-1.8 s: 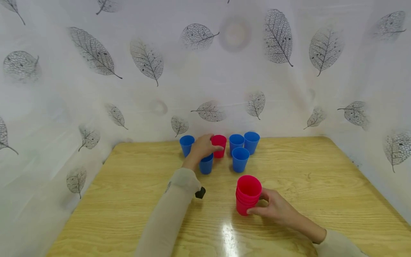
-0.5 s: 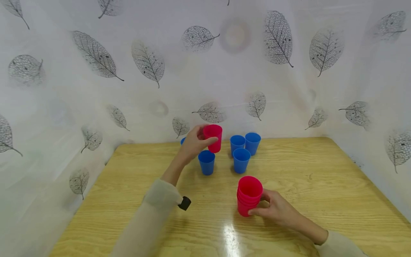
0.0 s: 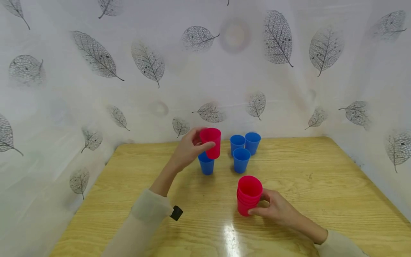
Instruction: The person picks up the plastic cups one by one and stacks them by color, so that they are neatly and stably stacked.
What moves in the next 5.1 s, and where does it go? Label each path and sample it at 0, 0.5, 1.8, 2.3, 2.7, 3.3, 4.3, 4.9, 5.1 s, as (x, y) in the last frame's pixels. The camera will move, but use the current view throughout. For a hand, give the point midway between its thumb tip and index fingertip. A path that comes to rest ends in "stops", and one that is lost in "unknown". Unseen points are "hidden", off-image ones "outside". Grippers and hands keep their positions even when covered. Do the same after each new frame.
red plastic cup: (211, 143) (209, 150) (251, 164) (253, 172) (252, 175) (250, 177) (251, 183) stops
left hand: (211, 136) (209, 143) (251, 160) (254, 168) (253, 172) (251, 174) (237, 175) (230, 188) (222, 188)

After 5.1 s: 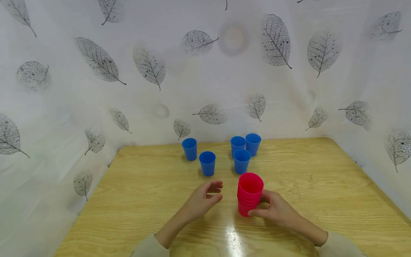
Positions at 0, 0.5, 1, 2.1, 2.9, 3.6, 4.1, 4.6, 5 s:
red plastic cup: (250, 183) (255, 181) (267, 172) (287, 155) (290, 143) (293, 138) stops
stack of red plastic cups: (249, 201) (252, 198) (263, 189) (282, 171) (285, 159) (288, 153) stops
left hand: (222, 189) (206, 189) (194, 183) (184, 162) (180, 150) (185, 146) (187, 143) stops
right hand: (247, 204) (251, 201) (261, 192) (281, 176) (283, 164) (285, 158) (300, 152) (285, 158) (266, 161)

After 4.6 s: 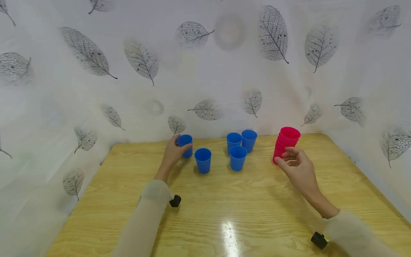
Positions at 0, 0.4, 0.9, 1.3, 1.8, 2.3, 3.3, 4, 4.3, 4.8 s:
blue plastic cup: (186, 146) (185, 147) (183, 150) (181, 156) (180, 166) (186, 182) (215, 204) (221, 206) (219, 206) (215, 205)
left hand: (184, 139) (185, 140) (182, 145) (182, 151) (182, 162) (187, 177) (218, 202) (224, 204) (221, 203) (217, 203)
right hand: (281, 155) (262, 158) (251, 159) (244, 157) (241, 155) (239, 155) (238, 155) (237, 154) (238, 156) (240, 159)

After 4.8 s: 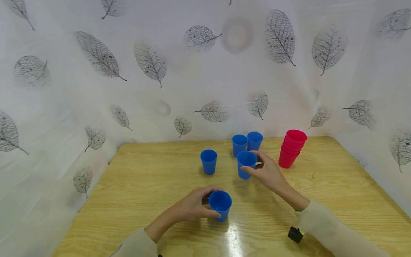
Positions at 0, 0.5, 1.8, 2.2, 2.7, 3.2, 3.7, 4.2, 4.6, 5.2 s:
blue plastic cup: (246, 165) (245, 166) (223, 186) (222, 189) (220, 199) stops
right hand: (246, 160) (244, 162) (221, 182) (220, 185) (223, 188) (229, 178) (234, 171) (232, 165) (228, 161) (219, 158)

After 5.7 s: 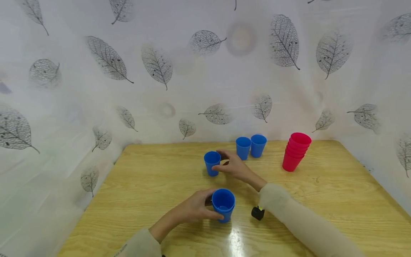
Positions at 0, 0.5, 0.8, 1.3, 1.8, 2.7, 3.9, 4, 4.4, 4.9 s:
blue plastic cup: (213, 163) (213, 163) (218, 165) (230, 170) (245, 175) (263, 189) (243, 179) (239, 178) (227, 182) (226, 187)
right hand: (214, 159) (212, 159) (217, 161) (230, 164) (245, 170) (263, 182) (244, 172) (241, 172) (227, 175) (225, 180)

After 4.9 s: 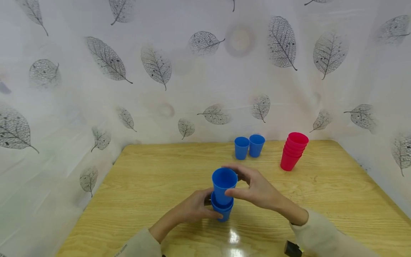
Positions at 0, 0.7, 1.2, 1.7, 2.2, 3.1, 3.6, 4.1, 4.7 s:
blue plastic cup: (224, 186) (223, 189) (222, 197) stops
right hand: (224, 179) (223, 184) (225, 185) (237, 180) (253, 173) (265, 160) (265, 153) (263, 149) (258, 142)

